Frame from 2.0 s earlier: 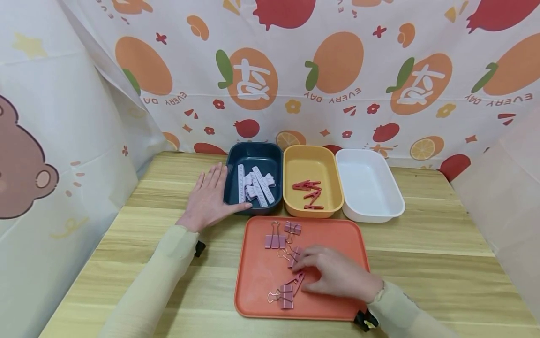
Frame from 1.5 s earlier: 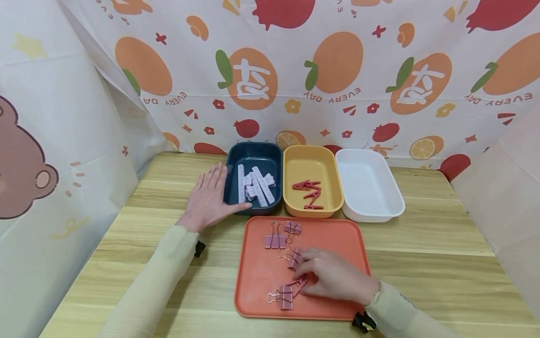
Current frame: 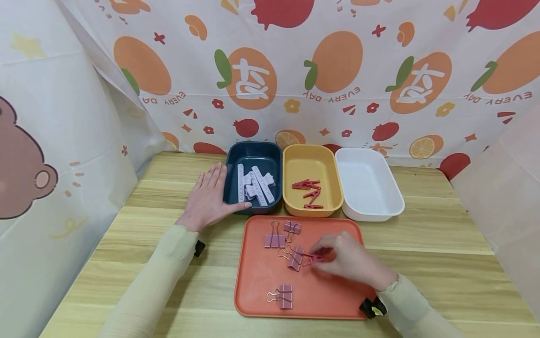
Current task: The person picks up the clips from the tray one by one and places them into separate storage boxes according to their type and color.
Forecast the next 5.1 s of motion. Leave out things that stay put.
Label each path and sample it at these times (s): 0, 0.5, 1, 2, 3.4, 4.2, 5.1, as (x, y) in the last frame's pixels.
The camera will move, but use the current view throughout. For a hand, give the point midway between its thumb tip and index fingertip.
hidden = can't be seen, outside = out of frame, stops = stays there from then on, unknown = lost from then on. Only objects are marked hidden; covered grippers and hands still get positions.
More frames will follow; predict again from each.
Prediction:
red clothespin: (313, 258) (320, 242) (325, 229) (336, 213) (326, 182) (320, 166) (306, 171)
right hand: (297, 263) (303, 246) (309, 233) (319, 217) (312, 185) (304, 169) (303, 158)

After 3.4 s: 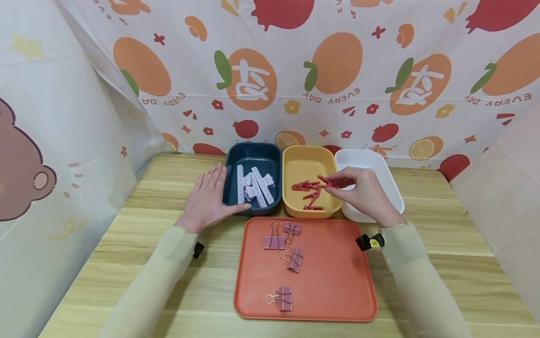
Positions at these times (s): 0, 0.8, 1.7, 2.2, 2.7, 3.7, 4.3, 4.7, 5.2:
red clothespin: (326, 183) (319, 167) (306, 172) stops
right hand: (312, 186) (304, 170) (303, 160) (304, 162) (304, 165) (302, 177) (299, 189) (297, 197) (292, 209)

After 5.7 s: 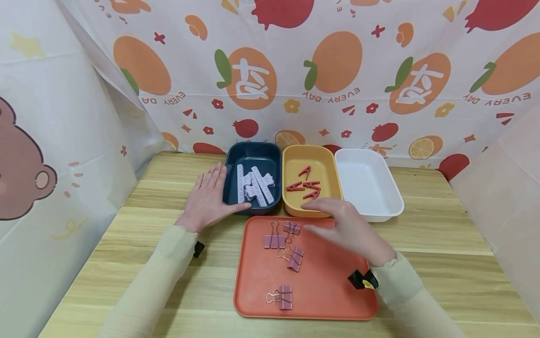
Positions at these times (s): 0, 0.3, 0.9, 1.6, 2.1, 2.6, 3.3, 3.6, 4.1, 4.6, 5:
pink binder clip: (295, 259) (295, 259) (295, 259) (296, 259) (298, 260) (298, 259) (299, 261) (301, 262) (302, 259) (304, 252) (308, 245)
right hand: (288, 220) (283, 230) (275, 249) (273, 262) (278, 263) (282, 263) (281, 254) (284, 258) (286, 254) (290, 245) (295, 237)

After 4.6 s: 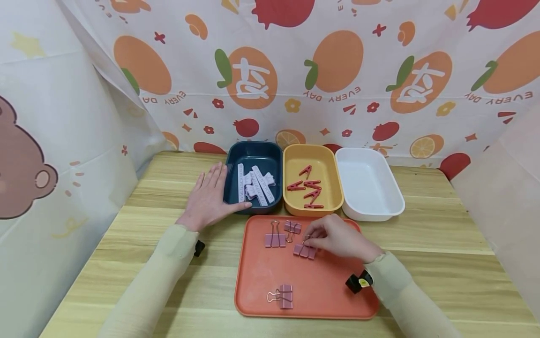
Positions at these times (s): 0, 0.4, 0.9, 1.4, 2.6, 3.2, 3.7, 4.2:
pink binder clip: (305, 252) (308, 244) (316, 234) (326, 224) (354, 199) (368, 188) stops
right hand: (291, 245) (295, 237) (304, 227) (315, 218) (346, 195) (361, 184) stops

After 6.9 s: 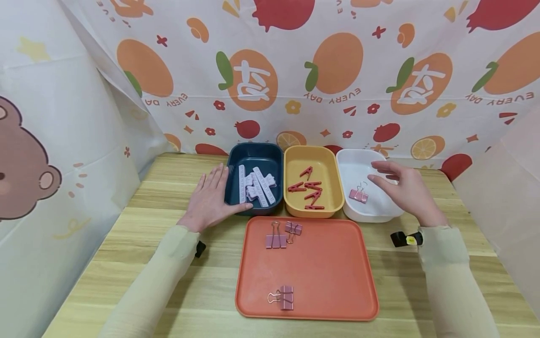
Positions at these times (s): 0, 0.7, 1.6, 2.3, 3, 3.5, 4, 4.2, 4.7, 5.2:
pink binder clip: (286, 298) (286, 298) (286, 298) (286, 298) (286, 298) (286, 298) (286, 298) (286, 298) (288, 288) (289, 285)
right hand: (357, 171) (346, 176) (322, 199) (296, 228) (277, 261) (267, 282) (263, 296) (262, 301) (267, 294) (270, 287)

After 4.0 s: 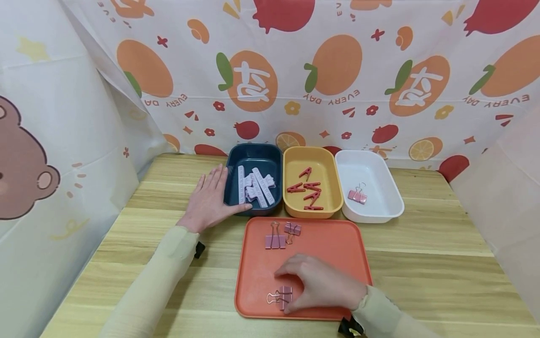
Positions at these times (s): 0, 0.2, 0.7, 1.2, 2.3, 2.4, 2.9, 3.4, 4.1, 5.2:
pink binder clip: (285, 298) (285, 298) (287, 288) (289, 285) (298, 258) (300, 255) (309, 242) (317, 233) (339, 211) (372, 184)
right hand: (262, 296) (262, 302) (266, 294) (269, 287) (281, 261) (283, 258) (293, 245) (303, 235) (325, 212) (359, 186)

